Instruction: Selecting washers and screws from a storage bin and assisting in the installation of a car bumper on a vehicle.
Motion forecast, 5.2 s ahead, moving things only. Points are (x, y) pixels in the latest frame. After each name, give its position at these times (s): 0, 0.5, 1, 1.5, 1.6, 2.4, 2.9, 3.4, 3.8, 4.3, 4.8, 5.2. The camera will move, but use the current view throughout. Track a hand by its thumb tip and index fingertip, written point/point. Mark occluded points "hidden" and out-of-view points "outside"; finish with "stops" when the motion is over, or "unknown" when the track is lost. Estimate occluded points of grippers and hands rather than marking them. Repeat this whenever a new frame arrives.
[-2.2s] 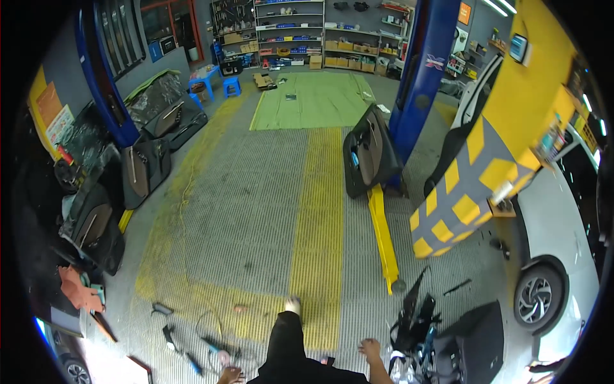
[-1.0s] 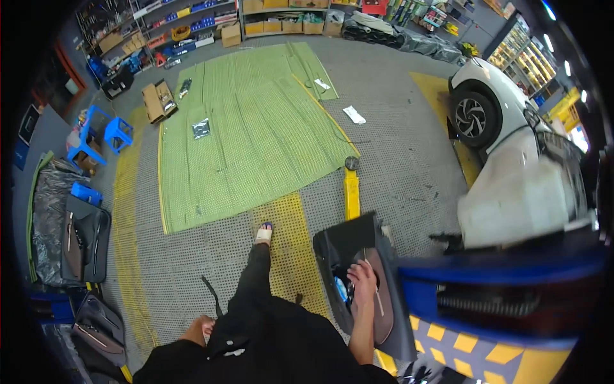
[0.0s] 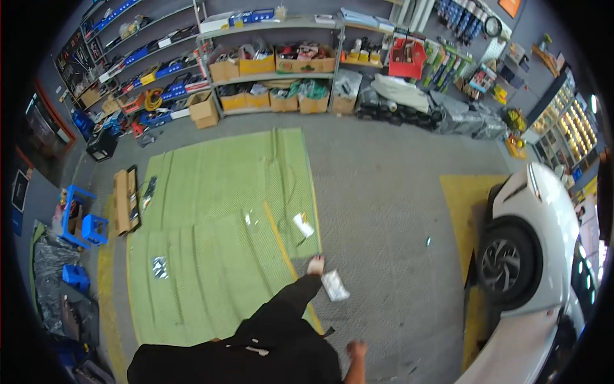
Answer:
left hand: (327, 256)/(327, 249) (356, 122)/(357, 124) (349, 187)/(345, 192) (326, 56)/(324, 61) (316, 47)/(313, 50) (308, 29)/(301, 28) (305, 29)/(298, 26) (277, 19)/(276, 17) (278, 20)/(279, 19) (283, 15)/(282, 16) stops
right hand: (354, 339)/(355, 338) (420, 244)/(418, 247) (400, 81)/(400, 81) (334, 32)/(332, 31) (328, 29)/(326, 29) (326, 28)/(326, 22) (327, 24)/(328, 21) (290, 21)/(287, 21) (290, 23)/(290, 24) (287, 15)/(287, 15) (282, 11)/(283, 13) (282, 12)/(282, 13)

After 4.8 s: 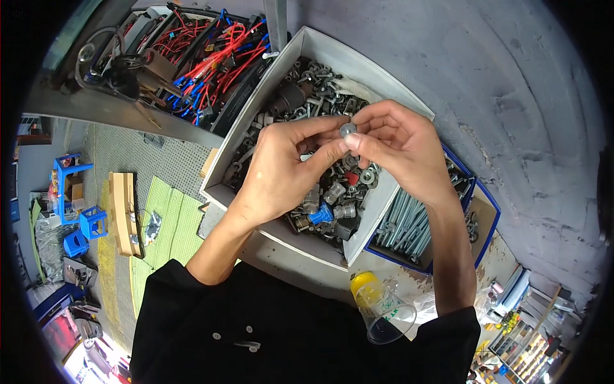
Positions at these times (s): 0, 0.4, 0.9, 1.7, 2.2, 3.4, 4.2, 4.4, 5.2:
short round-head screw: (347, 130) (340, 125) (335, 119) (335, 112) (334, 107) hidden (215, 149) (225, 153) (239, 150)
small silver washer: (351, 132) (343, 126) (337, 120) hidden hidden hidden (218, 148) (231, 151) (243, 147)
blue and silver air coupler: (321, 215) (321, 215) (321, 215) (321, 215) (321, 215) (321, 215) (343, 160) (360, 138) (368, 145)
left hand: (343, 147)/(340, 124) (336, 142)/(338, 119) (340, 126)/(340, 103) (347, 119)/(361, 111) (335, 120)/(343, 107) (329, 121)/(336, 114) (230, 159)/(219, 139) (238, 158)/(225, 141) (247, 155)/(234, 139)
right hand: (352, 139)/(355, 124) (353, 127)/(347, 120) (356, 125)/(349, 109) (364, 124)/(355, 109) (353, 122)/(346, 110) (352, 121)/(350, 97) (332, 159)/(329, 133) (337, 193)/(328, 181) (306, 215)/(297, 199)

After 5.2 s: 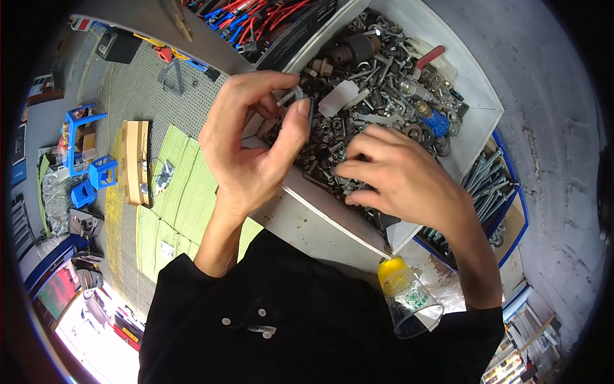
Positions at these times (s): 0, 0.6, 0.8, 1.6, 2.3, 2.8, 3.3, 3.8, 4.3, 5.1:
flat white plastic piece: (338, 99) (338, 99) (338, 99) (338, 99) (338, 99) (338, 99) (338, 99) (338, 99) (336, 105) (362, 166)
small black plastic block: (386, 220) (386, 220) (374, 213) (370, 180) (326, 176) stops
right hand: (354, 188)/(347, 168) (386, 161)/(396, 140) (359, 192)/(363, 151) (389, 189)/(389, 153) (388, 173)/(391, 134) (395, 165)/(401, 120) (401, 146)/(391, 129) (392, 154)/(385, 117) (359, 175)/(355, 140) (360, 193)/(362, 151)

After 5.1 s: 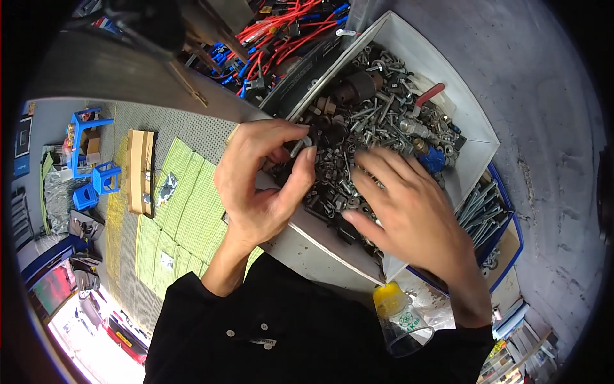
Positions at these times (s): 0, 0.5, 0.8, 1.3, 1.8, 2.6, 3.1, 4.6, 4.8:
flat white plastic piece: (362, 204) (374, 239) (377, 238) (383, 236) stops
right hand: (358, 226)/(362, 186) (353, 215)/(362, 175) (367, 244)/(377, 211) (350, 209)/(363, 165) (399, 124)/(390, 107) (405, 168)/(390, 146) (401, 164)/(411, 159) (391, 151)/(388, 138) (391, 149)/(386, 137)

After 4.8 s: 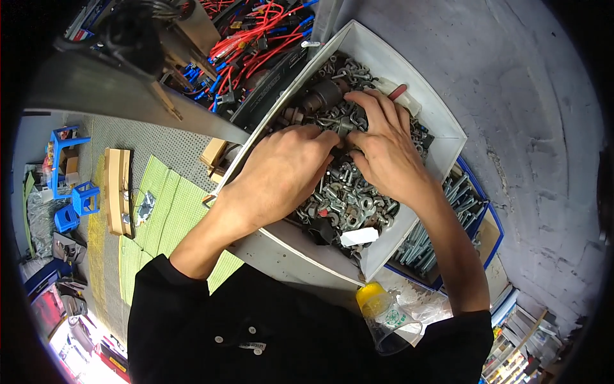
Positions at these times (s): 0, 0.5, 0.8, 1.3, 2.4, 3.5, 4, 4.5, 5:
small silver washer: hidden hidden hidden hidden hidden (352, 116) (342, 122) (306, 126) (308, 129)
small silver washer: hidden (364, 142) hidden hidden (365, 134) hidden (341, 130) (323, 136) (304, 143)
blue and silver air coupler: (400, 158) (400, 158) (400, 158) hidden hidden (420, 129) stops
left hand: (325, 161)/(330, 146) (349, 154)/(350, 128) (355, 130)/(357, 123) (339, 128)/(334, 119) (340, 124)/(339, 116) (345, 110)/(347, 117) (338, 115)/(329, 133) (284, 109)/(311, 120) (286, 117)/(317, 120)
right hand: (360, 153)/(355, 142) (368, 150)/(375, 143) (392, 127)/(399, 118) (367, 147)/(365, 141) (372, 139)/(378, 132) (384, 186)/(384, 165) (376, 200)/(369, 179) (400, 205)/(395, 180) (363, 192)/(371, 160)

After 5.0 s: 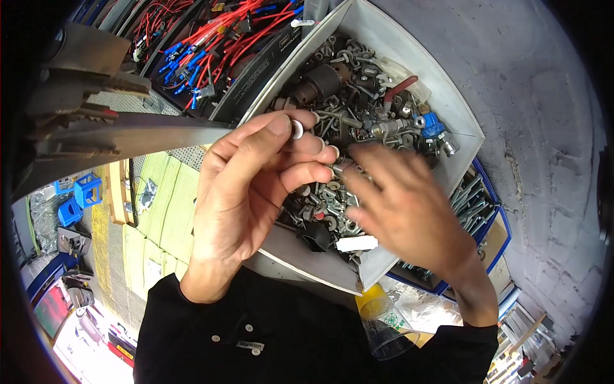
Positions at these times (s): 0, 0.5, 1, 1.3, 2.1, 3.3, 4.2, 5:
small silver washer: (296, 130) (274, 137) (248, 152) (250, 152) (244, 149) (243, 150) (249, 152) (251, 143)
small silver washer: (292, 146) (269, 155) (262, 162) (266, 162) (258, 158) (259, 158) (264, 159) (268, 150)
left hand: (267, 116)/(308, 116) (255, 123)/(282, 135) (235, 115)/(269, 128) (233, 112)/(280, 128) (210, 109)/(257, 123) (221, 113)/(278, 119) (233, 111)/(286, 122) (227, 118)/(261, 119)
right hand: (365, 194)/(375, 158) (350, 209)/(346, 174) (378, 207)/(366, 182) (366, 206)/(349, 177) (360, 205)/(359, 179) (359, 207)/(360, 190) (351, 241)/(341, 223) (338, 242)/(318, 219)

